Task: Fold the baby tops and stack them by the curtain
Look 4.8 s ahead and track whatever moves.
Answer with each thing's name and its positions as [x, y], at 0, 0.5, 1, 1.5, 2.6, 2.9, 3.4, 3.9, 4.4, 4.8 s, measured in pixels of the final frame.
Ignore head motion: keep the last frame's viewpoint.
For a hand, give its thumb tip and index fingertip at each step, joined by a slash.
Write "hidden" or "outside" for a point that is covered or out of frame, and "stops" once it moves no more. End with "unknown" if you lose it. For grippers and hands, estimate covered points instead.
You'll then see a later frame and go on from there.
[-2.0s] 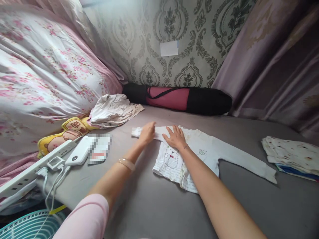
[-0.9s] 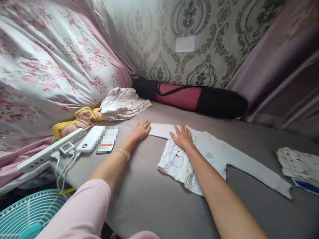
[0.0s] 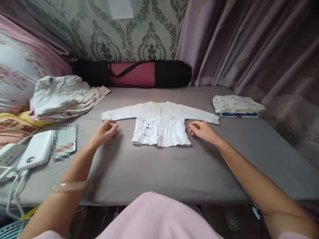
left hand: [119, 125]/[118, 123] [137, 141]/[136, 135] [135, 140]/[135, 132] [130, 141]/[134, 134] [155, 147]/[156, 143] [159, 148]/[156, 145] [161, 145]/[158, 145] [163, 146]/[162, 148] [161, 145]/[163, 145] [160, 145]/[163, 145]
right hand: [190, 126]/[187, 127] [189, 143]/[187, 134] [190, 141]/[188, 133] [195, 142]/[190, 135] [171, 146]/[169, 145] [167, 145]/[167, 146] [167, 138]/[166, 143] [166, 142]/[162, 144] [168, 122]/[165, 115] [168, 133]/[163, 123]

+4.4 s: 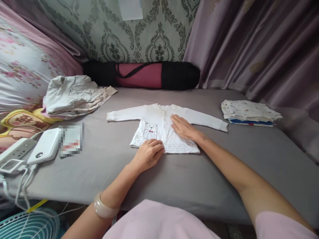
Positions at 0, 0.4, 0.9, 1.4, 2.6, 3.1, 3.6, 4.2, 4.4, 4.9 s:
left hand: [164, 150]/[166, 150] [162, 151]/[165, 150] [162, 151]/[165, 150] [164, 153]/[168, 150] [201, 163]/[200, 150] [203, 167]/[201, 150] [204, 177]/[205, 174] [135, 135]/[138, 136] [133, 137]/[132, 141] [137, 140]/[133, 143]
right hand: [172, 126]/[170, 118] [171, 138]/[166, 127] [173, 169]/[166, 150] [182, 136]/[179, 128] [192, 122]/[190, 123] [191, 120]/[186, 122] [175, 134]/[173, 124] [179, 149]/[176, 150] [159, 129]/[157, 134] [137, 119]/[137, 119]

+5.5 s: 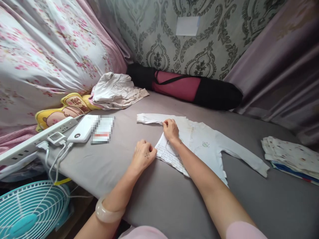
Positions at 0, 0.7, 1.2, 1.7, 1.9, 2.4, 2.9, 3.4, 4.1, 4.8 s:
left hand: [152, 149]/[152, 153] [153, 153]/[158, 150] [154, 154]/[155, 156] [155, 152]/[155, 154] [155, 153]/[156, 154] [152, 151]/[154, 150] [155, 150]/[153, 152] [158, 149]/[154, 149] [196, 149]/[195, 149] [215, 145]/[217, 137]
right hand: [165, 122]/[164, 124] [164, 123]/[163, 124] [163, 123]/[163, 124] [168, 132]/[164, 123] [168, 133]/[168, 126] [158, 149]/[162, 137] [157, 196]/[153, 175] [262, 160]/[252, 157] [267, 159]/[263, 157] [283, 147]/[278, 145]

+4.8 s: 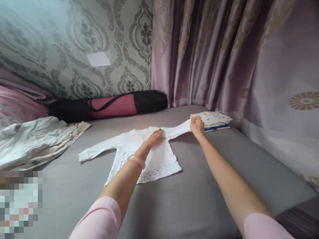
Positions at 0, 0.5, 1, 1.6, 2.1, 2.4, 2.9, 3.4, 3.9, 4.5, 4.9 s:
right hand: [193, 118]/[193, 118] [185, 111]/[183, 112] [161, 116]/[160, 117] [162, 112]/[161, 115] [157, 121]/[156, 126] [153, 133]/[150, 132] [150, 138]/[153, 131] [160, 133]/[164, 127] [154, 135]/[157, 129] [136, 141]/[137, 140] [137, 136]/[138, 136]

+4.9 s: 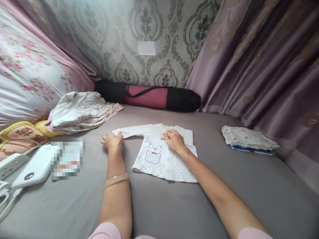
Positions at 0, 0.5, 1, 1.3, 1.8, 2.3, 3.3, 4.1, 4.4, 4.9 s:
left hand: [120, 132]/[114, 135] [122, 133]/[115, 136] [120, 126]/[119, 125] [122, 120]/[121, 115] [149, 113]/[146, 110] [162, 120]/[158, 116] [150, 138]/[152, 130] [160, 133]/[156, 128] [159, 134]/[154, 127] [157, 136]/[153, 130]
right hand: [166, 132]/[165, 132] [159, 135]/[161, 129] [153, 132]/[154, 127] [147, 133]/[151, 126] [145, 136]/[149, 126] unknown

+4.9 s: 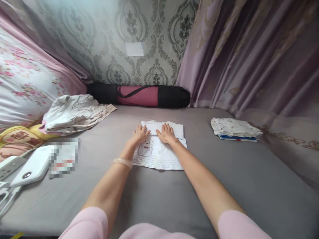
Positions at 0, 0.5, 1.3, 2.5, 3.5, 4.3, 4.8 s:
left hand: [150, 131]/[146, 127] [149, 150]/[149, 142] [148, 151]/[146, 143] [146, 152]/[143, 143] [145, 152]/[144, 144] [135, 159]/[137, 154] [129, 155]/[136, 151]
right hand: [157, 130]/[163, 125] [160, 133]/[162, 127] [148, 128]/[149, 123] [156, 127]/[160, 122] [182, 136]/[182, 129] [191, 165]/[186, 165] [193, 158]/[185, 155]

